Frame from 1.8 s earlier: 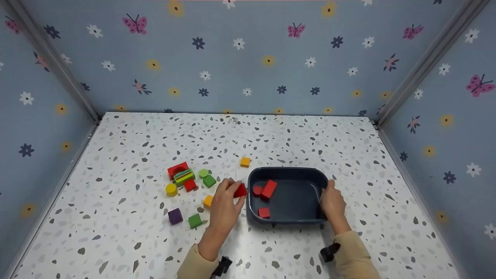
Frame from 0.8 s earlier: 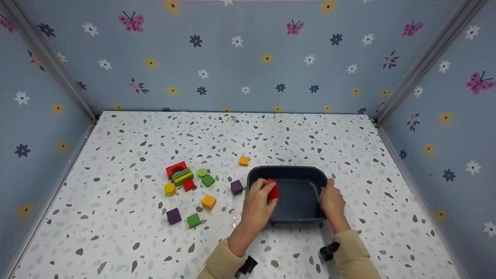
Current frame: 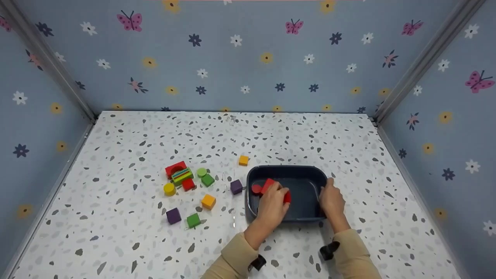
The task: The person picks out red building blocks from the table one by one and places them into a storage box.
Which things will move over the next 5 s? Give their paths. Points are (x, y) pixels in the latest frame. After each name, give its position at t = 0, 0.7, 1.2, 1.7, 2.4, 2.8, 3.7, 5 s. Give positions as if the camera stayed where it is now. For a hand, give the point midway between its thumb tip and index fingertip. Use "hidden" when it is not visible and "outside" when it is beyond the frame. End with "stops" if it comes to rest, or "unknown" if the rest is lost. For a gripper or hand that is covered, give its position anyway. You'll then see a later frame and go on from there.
red rectangular block: (287, 198) (289, 202) (288, 207) hidden hidden (279, 209) stops
left hand: (283, 193) (282, 198) (279, 201) (279, 200) (278, 201) (281, 193) (259, 177) (201, 174)

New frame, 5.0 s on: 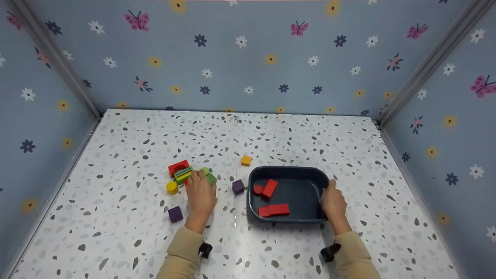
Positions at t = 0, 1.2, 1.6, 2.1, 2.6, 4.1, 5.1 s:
small red cube: (187, 182) hidden hidden hidden hidden (223, 180) (260, 186)
left hand: (204, 173) (191, 176) (190, 176) (186, 176) (186, 177) (218, 175) (256, 182)

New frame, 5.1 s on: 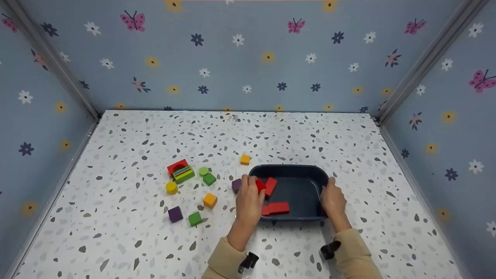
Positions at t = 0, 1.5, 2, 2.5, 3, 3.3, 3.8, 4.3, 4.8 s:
small red cube: (260, 185) hidden hidden hidden hidden hidden (281, 194) stops
left hand: (256, 181) (273, 182) (276, 183) (277, 184) (277, 185) (275, 183) (265, 179) (248, 175) (228, 169)

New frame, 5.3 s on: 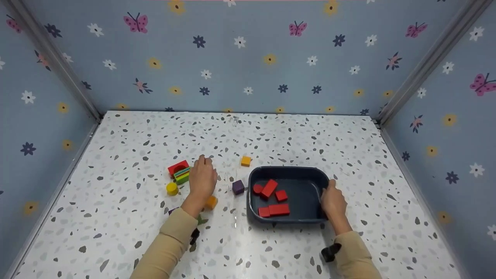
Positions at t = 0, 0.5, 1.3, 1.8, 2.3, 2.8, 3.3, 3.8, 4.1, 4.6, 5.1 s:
red arch block: (178, 167) (178, 167) (178, 167) (181, 164) (181, 164) (176, 163) (187, 155) (202, 153) (213, 154) (234, 160) (254, 167)
left hand: (208, 162) (188, 160) (169, 163) (167, 165) (167, 164) (162, 164) (173, 157) (188, 153) (200, 153) (219, 158) (239, 165)

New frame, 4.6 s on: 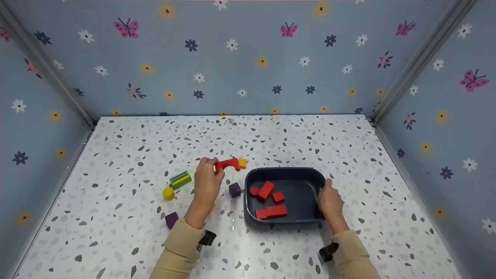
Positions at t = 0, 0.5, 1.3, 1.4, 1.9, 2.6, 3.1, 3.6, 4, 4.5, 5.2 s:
red arch block: (227, 164) (247, 170) (280, 191) (283, 193) (295, 196) (303, 205) (301, 206) (301, 206) (300, 205) stops
left hand: (214, 161) (234, 167) (267, 186) (270, 187) (280, 192) (289, 196) (288, 197) (288, 197) (285, 196) (283, 191) (264, 191)

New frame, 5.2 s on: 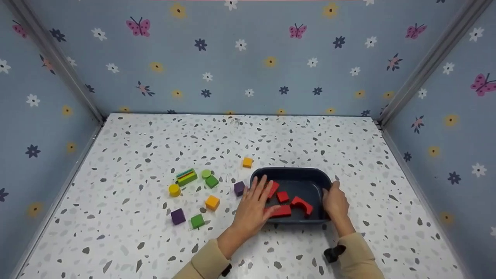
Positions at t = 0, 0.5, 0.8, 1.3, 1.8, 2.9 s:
left hand: (270, 190) (237, 190) (217, 191) (197, 200) unknown
right hand: (323, 183) (325, 178) (319, 190) (312, 202) (309, 205) (305, 206)

